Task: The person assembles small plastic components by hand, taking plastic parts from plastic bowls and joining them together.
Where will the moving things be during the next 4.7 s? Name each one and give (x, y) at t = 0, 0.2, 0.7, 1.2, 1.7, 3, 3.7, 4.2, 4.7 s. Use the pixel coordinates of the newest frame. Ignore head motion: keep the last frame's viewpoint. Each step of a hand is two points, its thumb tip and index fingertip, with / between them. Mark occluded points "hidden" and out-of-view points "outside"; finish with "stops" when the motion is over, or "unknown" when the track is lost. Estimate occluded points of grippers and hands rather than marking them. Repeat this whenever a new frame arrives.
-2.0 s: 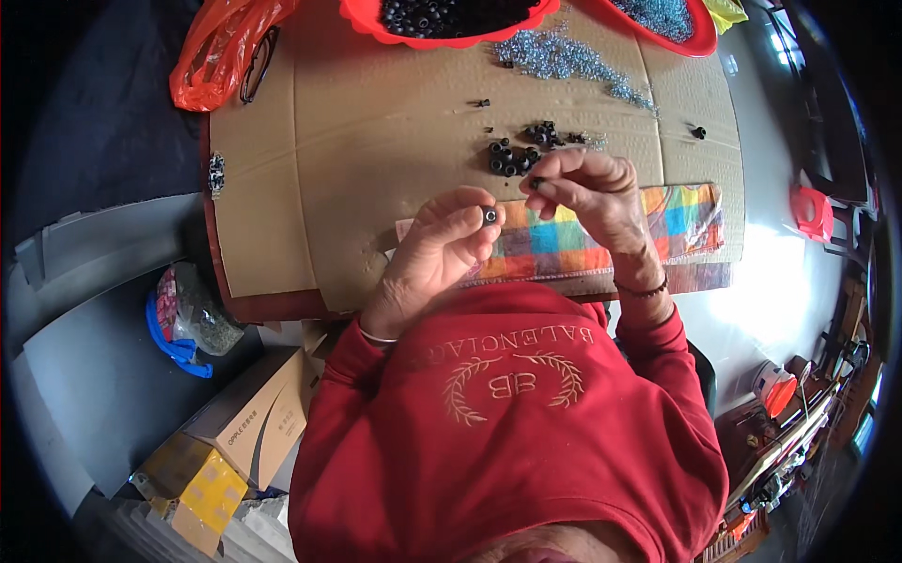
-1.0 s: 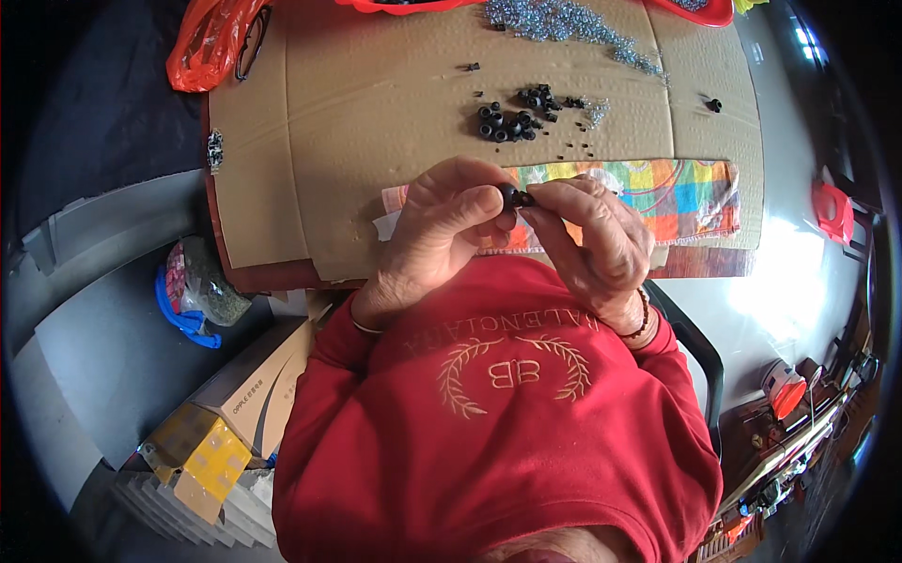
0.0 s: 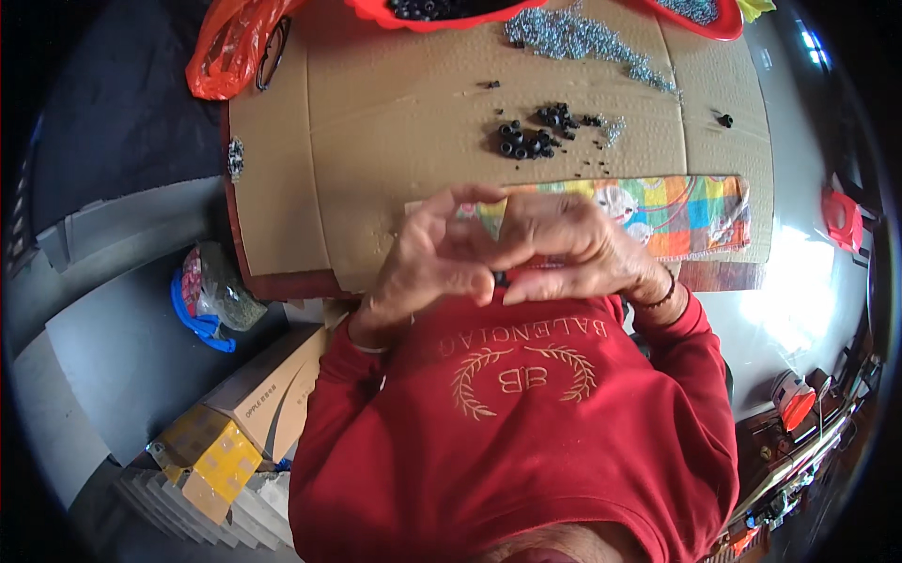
black round plastic housing: (499, 277) (485, 330) (466, 287) (464, 292) (458, 228) (472, 175) (480, 168) (456, 179) (467, 188)
small black plastic insert: hidden hidden hidden hidden hidden (501, 175) (538, 168) (524, 168) (510, 169)
left hand: (491, 284)/(494, 193) (475, 338)/(479, 238) (454, 297)/(459, 223) (461, 292)/(465, 293) (442, 217)/(471, 215) (473, 185)/(470, 169) (483, 177)/(476, 163) (458, 188)/(452, 175) (467, 201)/(461, 183)
right hand: (515, 310)/(498, 271) (501, 354)/(488, 330) (473, 310)/(458, 282) (467, 312)/(460, 287) (460, 243)/(449, 214) (506, 182)/(506, 171) (540, 170)/(538, 154) (511, 155)/(507, 140) (533, 181)/(525, 172)

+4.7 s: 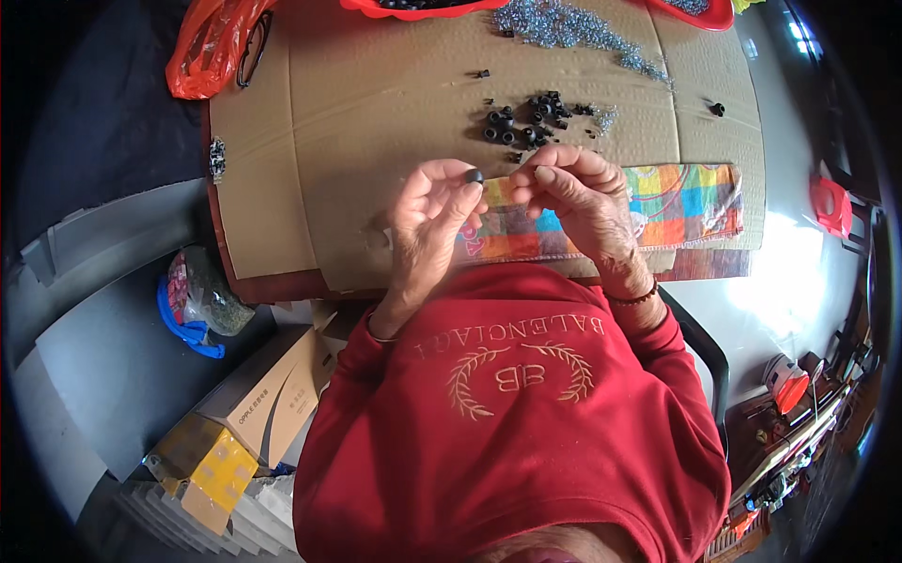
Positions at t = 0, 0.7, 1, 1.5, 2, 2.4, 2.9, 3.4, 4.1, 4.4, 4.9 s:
black round plastic housing: (474, 176) (506, 196) (507, 201) (520, 229) (501, 224) (486, 220) (468, 215) (493, 205) (508, 218) (499, 220) (507, 239)
small black plastic insert: (514, 156) (514, 156) (514, 156) (514, 156) (514, 156) (509, 176) (501, 204) (524, 203) (520, 217) (510, 220) hidden
left hand: (474, 190)/(466, 170) (493, 200)/(501, 187) (494, 205)/(502, 189) (507, 231)/(520, 219) (470, 230)/(486, 226) (436, 228)/(448, 231) (453, 213)/(472, 209) (471, 200)/(493, 196) (487, 215)/(505, 206) (481, 219)/(496, 209) (492, 235)/(500, 236)
right hand: (545, 169)/(536, 159) (552, 192)/(548, 186) (538, 204)/(537, 198) (529, 238)/(535, 217) (544, 174)/(542, 164) (501, 176)/(489, 163) (510, 209)/(508, 196) (530, 214)/(535, 200) (527, 223)/(537, 213) (518, 237)/(523, 217) (518, 255)/(500, 237)

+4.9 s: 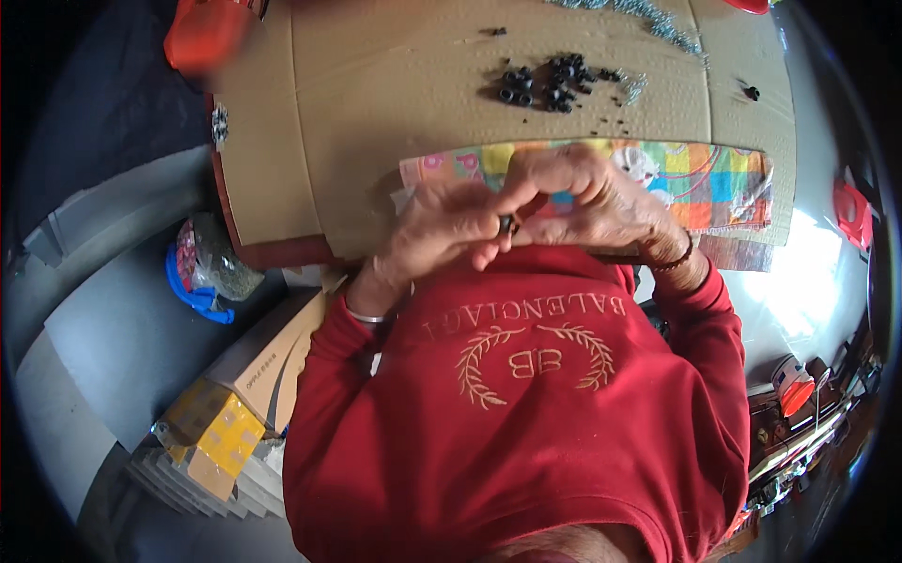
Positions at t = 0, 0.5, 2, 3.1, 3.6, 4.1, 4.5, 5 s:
black round plastic housing: (506, 222) (506, 278) (456, 159) (385, 104) stops
black round plastic housing: hidden hidden hidden hidden hidden hidden (582, 99) (511, 144)
left hand: (491, 217)/(502, 217) (501, 273)/(500, 264) (459, 146)/(457, 141) (504, 53)/(491, 28) (511, 75)/(497, 54) (582, 82)/(565, 64) (582, 114)/(570, 86) (498, 158)/(505, 127)
right hand: (519, 240)/(499, 220) (524, 290)/(509, 269) (529, 175)/(525, 142) (655, 93)/(653, 76) (679, 95)/(685, 83) (673, 143)/(679, 132) (664, 162)/(670, 148) (584, 175)/(580, 164)

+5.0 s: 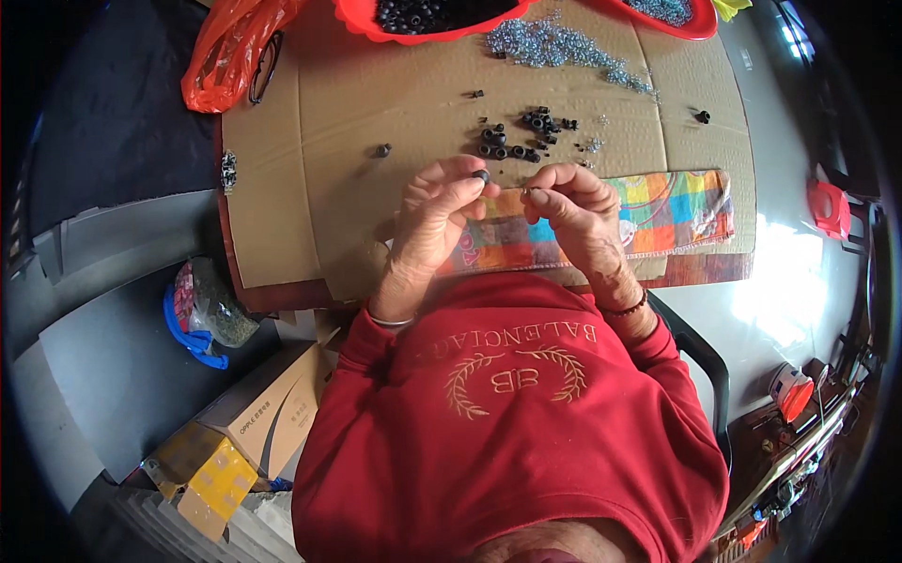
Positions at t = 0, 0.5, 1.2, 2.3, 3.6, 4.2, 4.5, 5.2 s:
black round plastic housing: (481, 176) (490, 193) (509, 203) (510, 215) (469, 228) (495, 229) (493, 218) (484, 219)
small black plastic insert: hidden hidden hidden hidden (519, 159) (530, 184) (535, 194) (510, 222)
left hand: (471, 186)/(476, 163) (480, 196)/(483, 179) (494, 205)/(503, 186) (489, 217)/(498, 200) (454, 231)/(466, 214) (480, 230)/(493, 213) (477, 218)/(492, 204) (464, 219)/(478, 202)
right hand: (537, 195)/(533, 187) (555, 186)/(545, 184) (540, 213)/(548, 203) (519, 230)/(527, 215) (521, 166)/(522, 153) (534, 192)/(527, 181) (538, 202)/(537, 191) (514, 235)/(517, 222)

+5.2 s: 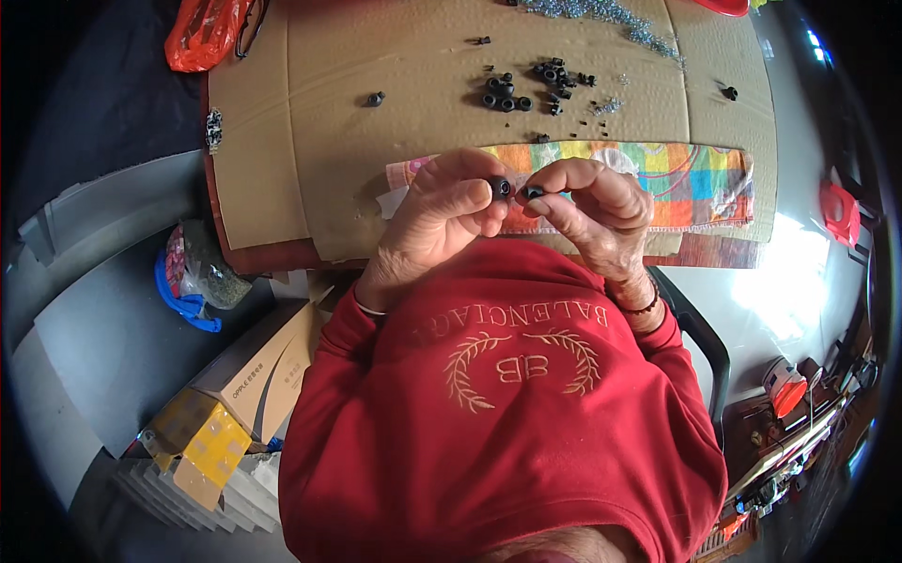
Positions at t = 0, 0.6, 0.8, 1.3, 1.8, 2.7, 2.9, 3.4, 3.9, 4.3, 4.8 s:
black round plastic housing: (500, 187) (501, 197) (508, 204) (508, 204) (509, 229) hidden hidden hidden hidden (386, 91) (386, 91)
left hand: (474, 186)/(492, 164) (482, 196)/(498, 174) (492, 207)/(507, 186) (505, 206)/(508, 189) (507, 239)/(513, 155) (468, 280)/(483, 205) (464, 246)/(489, 181) (420, 114)/(418, 97) (477, 101)/(469, 77) (534, 98)/(536, 69) (529, 123)/(530, 89)
right hand: (538, 209)/(543, 193) (524, 215)/(540, 197) (530, 226)/(550, 210) (525, 226)/(543, 210) (524, 256)/(510, 199) (469, 300)/(462, 277) (472, 272)/(471, 250) (642, 131)/(643, 112) (631, 117)/(627, 100) (629, 123)/(638, 100) (649, 123)/(650, 99)

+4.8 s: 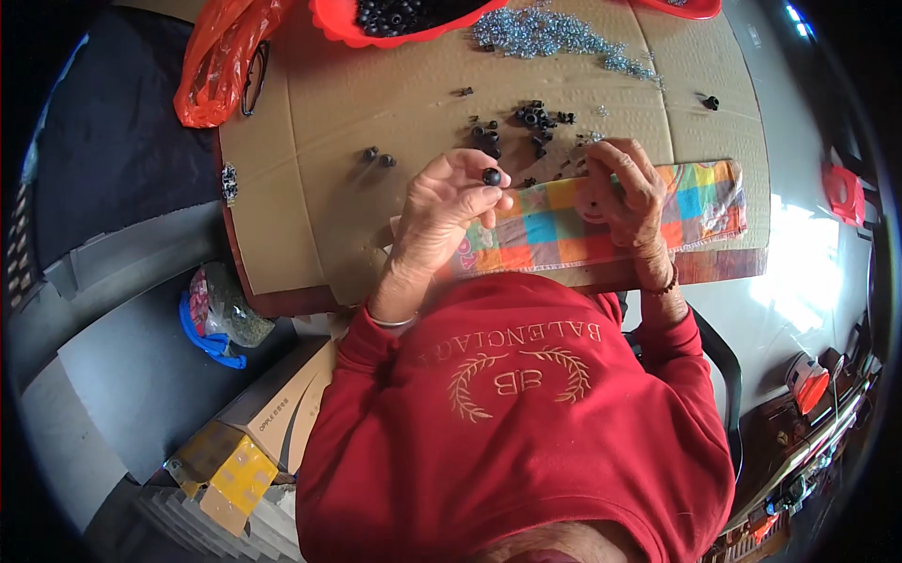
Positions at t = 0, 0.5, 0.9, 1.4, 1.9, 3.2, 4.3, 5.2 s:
black round plastic housing: (490, 176) (482, 196) (476, 209) (475, 208) (475, 211) (475, 218) (479, 233) (472, 228)
tiny metal spring: hidden (536, 192) (535, 197) (534, 204) (536, 204) (484, 220) hidden hidden
left hand: (489, 192)/(488, 163) (477, 213)/(489, 196) (468, 212)/(483, 191) (464, 216)/(476, 192) (457, 213)/(475, 192) (457, 220)/(468, 198) (462, 235)/(476, 218) (454, 230)/(470, 214)
right hand: (597, 169)/(592, 150) (547, 198)/(539, 184) (539, 197)/(536, 189) (541, 205)/(537, 199) (543, 203)/(541, 197) (491, 232)/(496, 227) (553, 166)/(543, 155) (518, 205)/(516, 189)

